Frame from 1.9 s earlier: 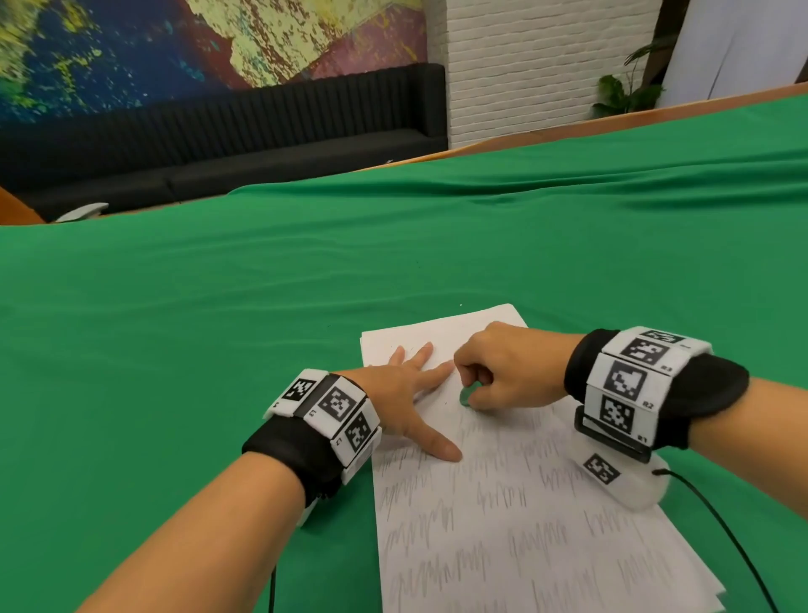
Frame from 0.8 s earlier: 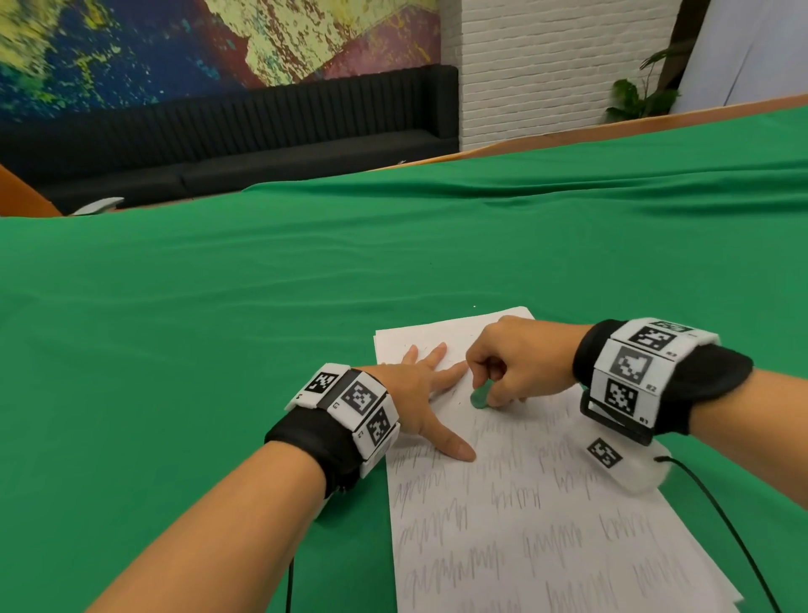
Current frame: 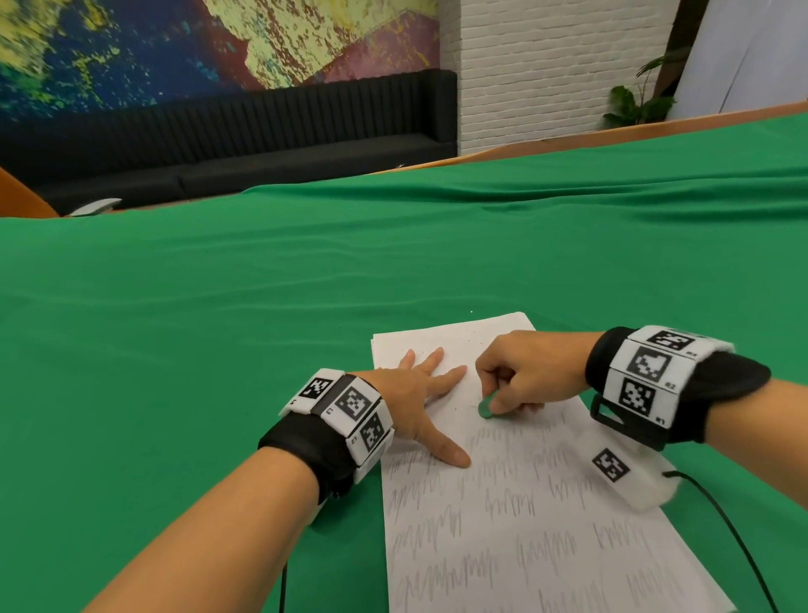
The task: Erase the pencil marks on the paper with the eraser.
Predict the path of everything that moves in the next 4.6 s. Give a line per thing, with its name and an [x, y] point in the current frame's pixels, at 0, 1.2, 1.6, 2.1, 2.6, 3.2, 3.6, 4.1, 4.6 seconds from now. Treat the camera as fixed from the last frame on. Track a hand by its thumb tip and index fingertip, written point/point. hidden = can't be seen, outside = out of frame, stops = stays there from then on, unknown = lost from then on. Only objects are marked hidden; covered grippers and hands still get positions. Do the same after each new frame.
small green eraser: [486, 407] [468, 403] [482, 386] [489, 415] [490, 388] [489, 392] [508, 383] [507, 405] [507, 403]
right hand: [482, 409]/[499, 403] [464, 402]/[481, 394] [474, 388]/[492, 382] [488, 420]/[503, 409] [485, 387]/[500, 383] [478, 385]/[490, 376] [490, 377]/[512, 369] [494, 397]/[521, 386] [495, 393]/[519, 385]

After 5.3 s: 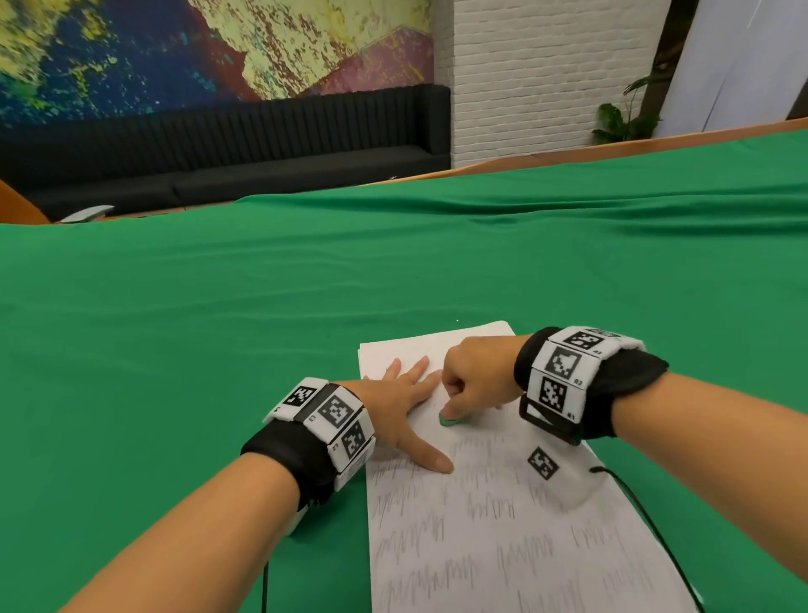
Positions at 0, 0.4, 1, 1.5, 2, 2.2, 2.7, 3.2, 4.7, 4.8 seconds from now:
small green eraser: [447, 418] [456, 414] [485, 396] [510, 381] [508, 407] [506, 392] [513, 416] [508, 425] [533, 411] [534, 393]
left hand: [447, 470]/[443, 370] [445, 470]/[441, 370] [452, 460]/[444, 366] [493, 454]/[496, 366] stops
right hand: [438, 413]/[465, 404] [448, 409]/[478, 398] [502, 359]/[507, 371] [500, 386]/[510, 379] [502, 396]/[511, 396] [504, 381]/[512, 381] [507, 409]/[522, 403] [503, 415]/[517, 410] [525, 402]/[546, 396] [526, 384]/[546, 383]

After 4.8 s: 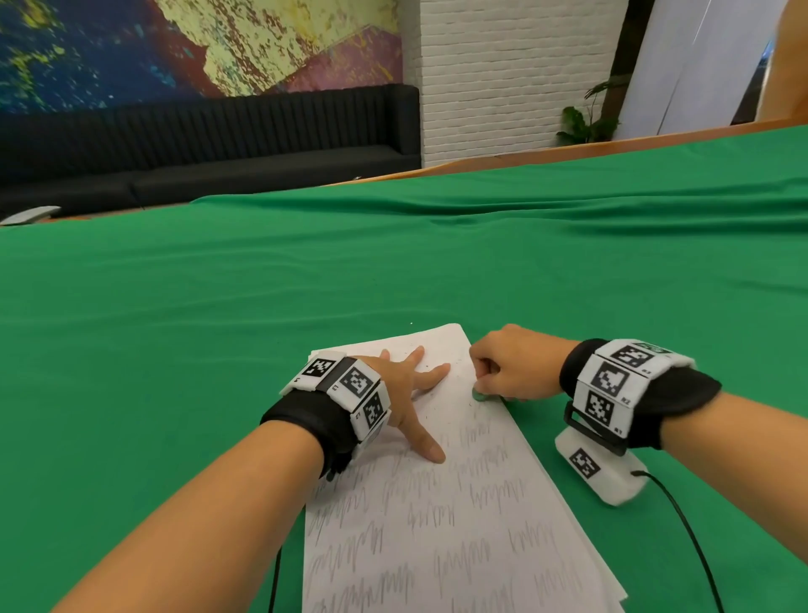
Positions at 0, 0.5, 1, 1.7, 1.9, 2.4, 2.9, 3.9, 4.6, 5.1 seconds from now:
small green eraser: [480, 394] [480, 403] [488, 389] [472, 393] [468, 407] [483, 386] [477, 405] [474, 399] [492, 399] [470, 403]
right hand: [472, 386]/[490, 384] [473, 396]/[492, 391] [477, 384]/[493, 375] [459, 386]/[475, 378] [455, 396]/[476, 390] [469, 378]/[490, 370] [465, 394]/[488, 380] [464, 390]/[493, 386] [478, 389]/[507, 383] [464, 376]/[491, 375]

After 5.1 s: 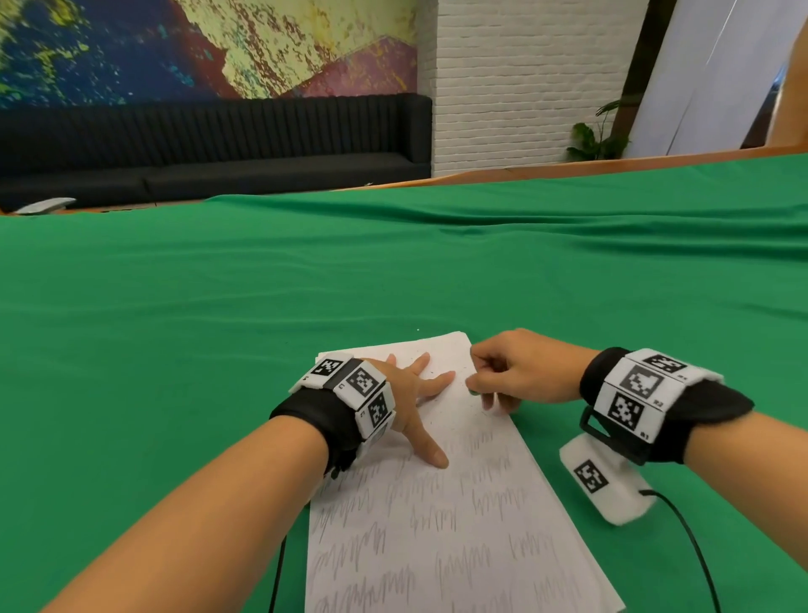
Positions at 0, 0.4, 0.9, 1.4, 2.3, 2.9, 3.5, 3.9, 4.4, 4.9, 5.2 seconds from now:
small green eraser: [474, 410] [456, 413] [444, 415] [401, 436] [307, 484] [301, 490] [319, 472] [323, 479] [331, 469] [344, 460] [348, 464]
left hand: [441, 464]/[453, 371] [429, 412]/[432, 364] [339, 469]/[349, 400] [316, 522]/[334, 398] [316, 532]/[335, 405] [318, 532]/[333, 404] stops
right hand: [469, 384]/[495, 384] [465, 377]/[457, 377] [439, 418]/[456, 405] [365, 413]/[371, 425] [306, 480]/[311, 468] [308, 491]/[315, 481] [321, 481]/[327, 463] [325, 489]/[339, 470] [333, 475]/[346, 461] [345, 468]/[359, 455] [349, 472]/[364, 456]

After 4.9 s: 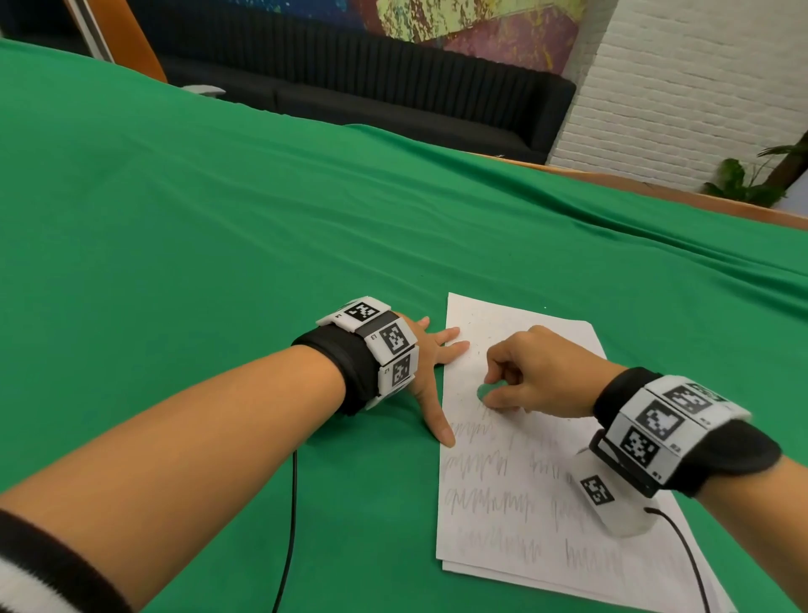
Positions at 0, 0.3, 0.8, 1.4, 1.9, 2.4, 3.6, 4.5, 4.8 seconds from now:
small green eraser: [487, 391] [491, 395] [496, 398] [500, 410] [506, 384] [492, 402] [469, 402] [465, 389] [463, 388]
right hand: [482, 398]/[497, 392] [485, 402]/[502, 394] [492, 405]/[512, 398] [499, 416]/[512, 409] [503, 387]/[515, 383] [483, 408]/[497, 401] [464, 395]/[488, 399] [457, 383]/[483, 393] [455, 382]/[485, 395]

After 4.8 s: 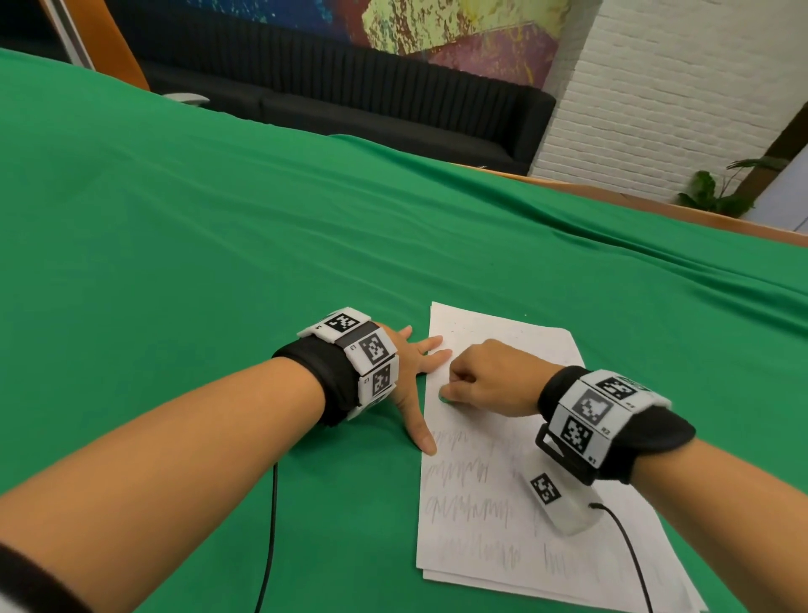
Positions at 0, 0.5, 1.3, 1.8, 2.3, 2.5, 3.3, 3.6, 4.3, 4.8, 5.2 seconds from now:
small green eraser: [444, 397] [454, 398] [469, 400] [445, 404] [473, 394] [472, 407] [459, 399] [482, 387] [518, 370] [508, 399] [524, 400]
left hand: [429, 448]/[449, 347] [429, 448]/[453, 350] [430, 447]/[451, 346] [429, 450]/[450, 349] [428, 449]/[449, 347] [428, 450]/[449, 348] [428, 450]/[449, 348] [427, 450]/[451, 348] [478, 419]/[483, 349] [485, 436]/[502, 393] [482, 437]/[520, 371]
right hand: [437, 391]/[466, 403] [435, 393]/[462, 399] [462, 394]/[495, 400] [442, 395]/[474, 408] [467, 388]/[498, 398] [461, 398]/[490, 414] [456, 397]/[489, 411] [476, 382]/[500, 389] [507, 376]/[522, 363] [504, 392]/[491, 380] [517, 394]/[509, 386]

